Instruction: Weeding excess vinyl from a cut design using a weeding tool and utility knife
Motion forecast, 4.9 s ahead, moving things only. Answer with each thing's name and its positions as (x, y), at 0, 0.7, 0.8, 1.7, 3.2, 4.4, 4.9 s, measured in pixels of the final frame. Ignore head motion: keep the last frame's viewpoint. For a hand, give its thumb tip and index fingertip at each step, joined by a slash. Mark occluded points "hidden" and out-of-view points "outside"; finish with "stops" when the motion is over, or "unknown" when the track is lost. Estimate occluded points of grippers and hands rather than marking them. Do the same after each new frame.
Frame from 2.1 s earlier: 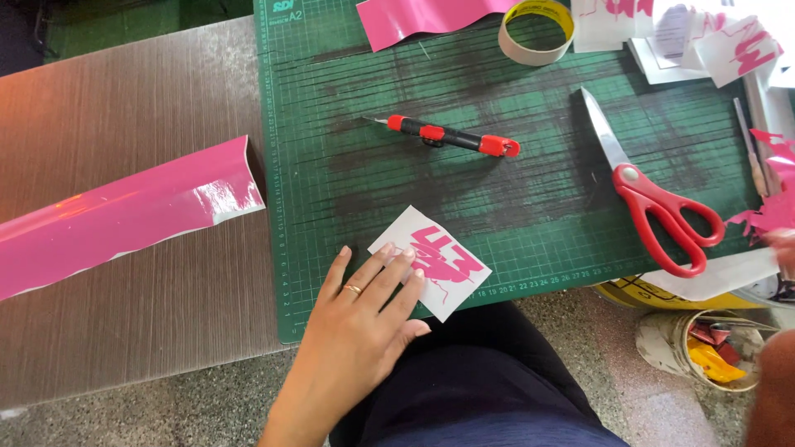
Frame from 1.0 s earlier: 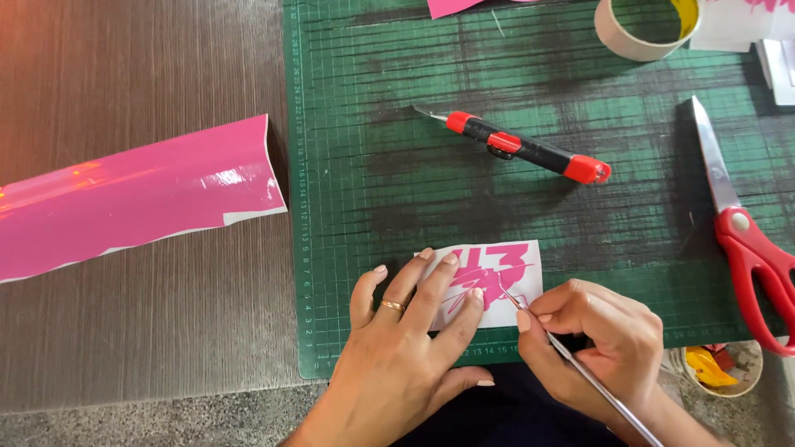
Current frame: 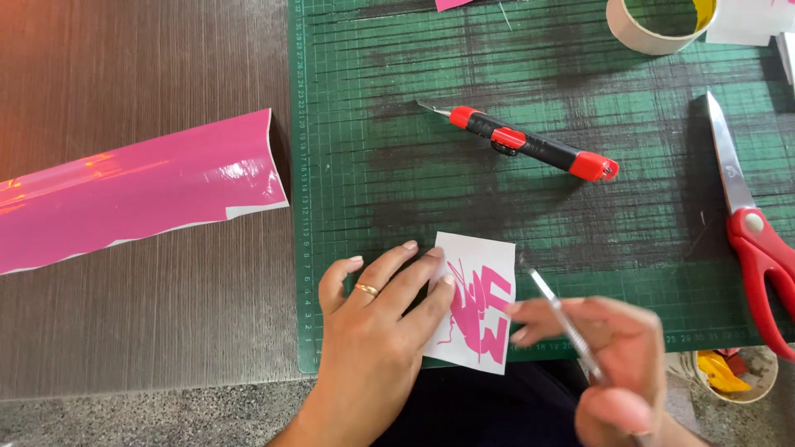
metal weeding hook tool: (579, 345) (589, 363) (587, 361) (593, 367) (610, 341) stops
left hand: (428, 297)/(445, 286) (443, 312)/(464, 292) (443, 311)/(464, 291) (446, 306)/(466, 291) (469, 282)/(479, 291) (466, 307)/(473, 320) (468, 312)/(470, 329)
right hand: (629, 407)/(581, 311) (512, 312)/(540, 344) (513, 309)/(542, 345) (517, 314)/(550, 349) (524, 317)/(513, 315) (534, 307)/(528, 316) (531, 308)/(526, 320)

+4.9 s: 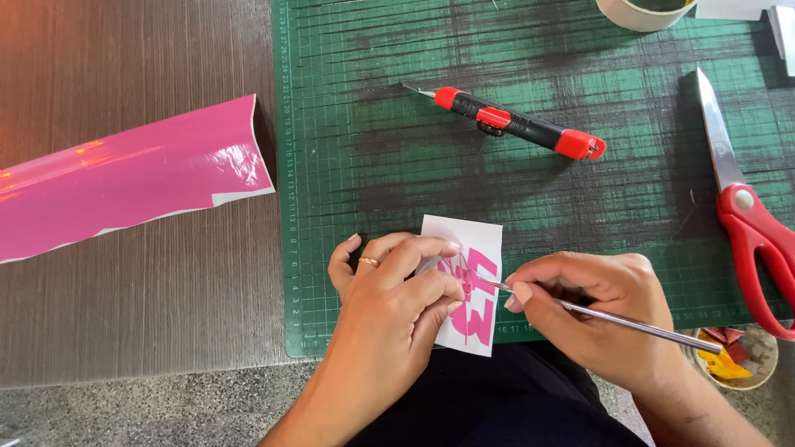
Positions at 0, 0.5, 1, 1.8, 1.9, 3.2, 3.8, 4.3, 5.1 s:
white backing card with pink 43 decal: (458, 284) (458, 284) (457, 283) (440, 287) stops
metal weeding hook tool: (599, 315) (608, 313) (610, 319) (605, 301) (603, 303) (420, 389) (422, 388) (422, 389) (430, 389)
left hand: (454, 293)/(456, 310) (452, 294)/(455, 306) (451, 293)/(453, 303) (327, 290)/(332, 295) (329, 290)/(330, 292) (288, 327)/(326, 315) (291, 330)/(327, 319) (295, 331)/(330, 314) (280, 329)/(322, 306)
right hand: (518, 289)/(513, 301) (522, 286)/(516, 295) (525, 293)/(516, 297) (557, 272)/(545, 267) (549, 270)/(542, 264) (374, 342)/(403, 368) (374, 342)/(403, 366) (377, 348)/(404, 367) (380, 348)/(410, 368)

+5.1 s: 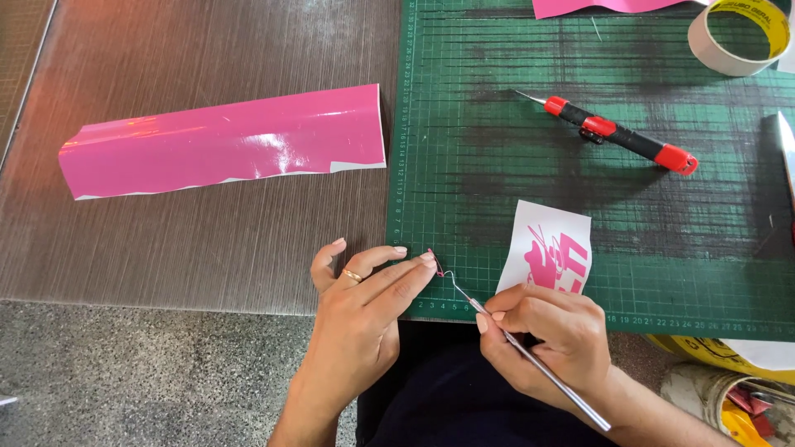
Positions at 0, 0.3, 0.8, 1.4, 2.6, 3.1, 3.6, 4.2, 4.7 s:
metal weeding hook tool: (529, 355) (649, 334) (721, 341) (678, 349) (672, 354) stops
left hand: (385, 286)/(433, 267) (421, 285)/(455, 275) (545, 294)/(549, 278) (548, 295)/(551, 274) (543, 287)/(556, 261) (548, 290)/(554, 265) (549, 295)/(554, 268) (544, 290)/(560, 262) (545, 287)/(559, 263)
right hand: (480, 314)/(510, 334) (575, 311)/(605, 320) (631, 310)/(682, 326) (600, 300)/(648, 329) (596, 303)/(636, 328) stops

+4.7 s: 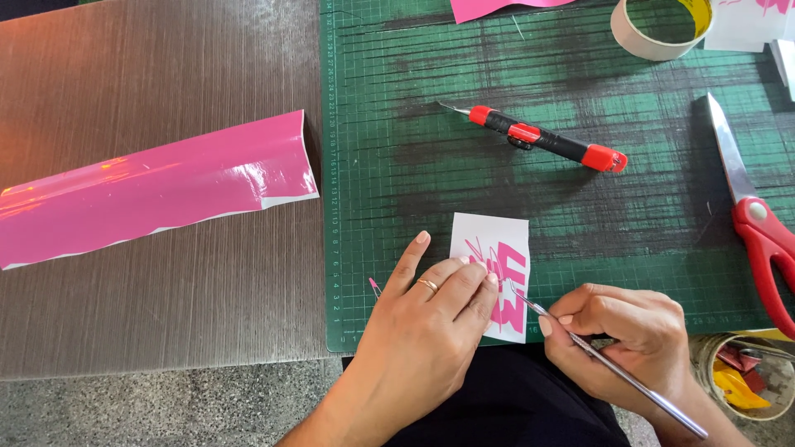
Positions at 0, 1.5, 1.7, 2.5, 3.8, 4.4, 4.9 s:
metal weeding hook tool: (611, 365) (615, 364) (612, 363) (614, 363) (579, 340) (584, 338) (582, 345)
left hand: (479, 309)/(493, 282) (485, 307)/(486, 297) (487, 309)/(485, 298) (487, 309)/(482, 305) (486, 302)/(476, 289) stops
right hand: (538, 316)/(578, 340) (540, 317)/(581, 338) (539, 317)/(578, 337) (538, 319)/(577, 337) (519, 299)/(551, 320) (522, 299)/(543, 316) (521, 304)/(556, 323)

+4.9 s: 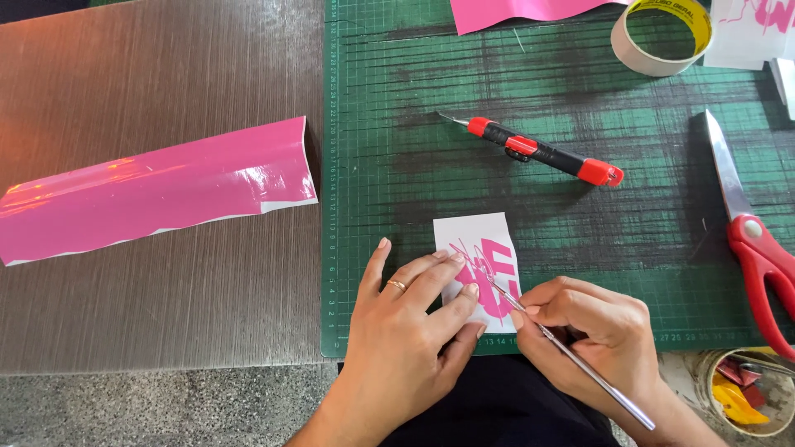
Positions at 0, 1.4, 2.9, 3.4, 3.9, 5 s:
metal weeding hook tool: (573, 356) (603, 316) (606, 325) (608, 324) (600, 356) hidden
left hand: (481, 316)/(474, 298) (478, 285)/(474, 297) (484, 349)/(476, 357) (482, 389)/(486, 395) (472, 387)/(491, 385) (478, 371)/(491, 307)
right hand: (514, 313)/(548, 333) (531, 293)/(526, 306) (535, 308)/(525, 310) (536, 304)/(527, 305) (525, 359)/(552, 365) unknown

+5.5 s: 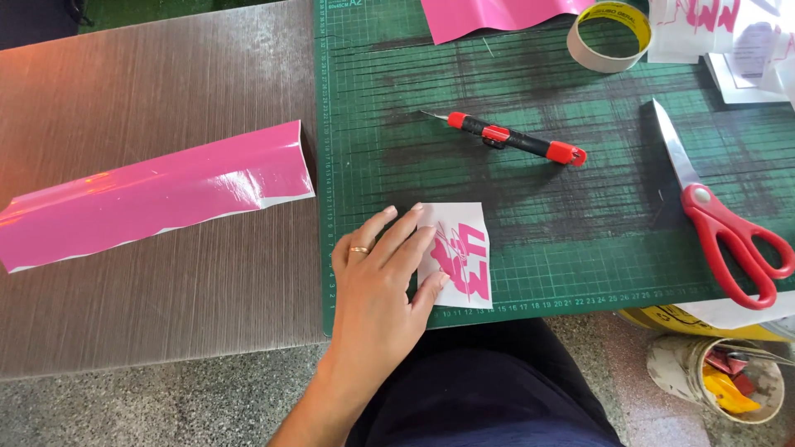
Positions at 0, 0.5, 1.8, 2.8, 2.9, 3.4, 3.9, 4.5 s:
white backing card with pink 43 decal: (453, 255) (450, 250) (439, 240) stops
metal weeding hook tool: hidden hidden (516, 299) (540, 309) (539, 308) (534, 305) (531, 294) (537, 281)
left hand: (442, 274)/(434, 230) (440, 268)/(423, 233) (424, 251)/(416, 233) (423, 257)/(421, 240) (424, 256)/(420, 236) (429, 266)/(431, 248) (440, 266)/(431, 249) (436, 268)/(430, 257)

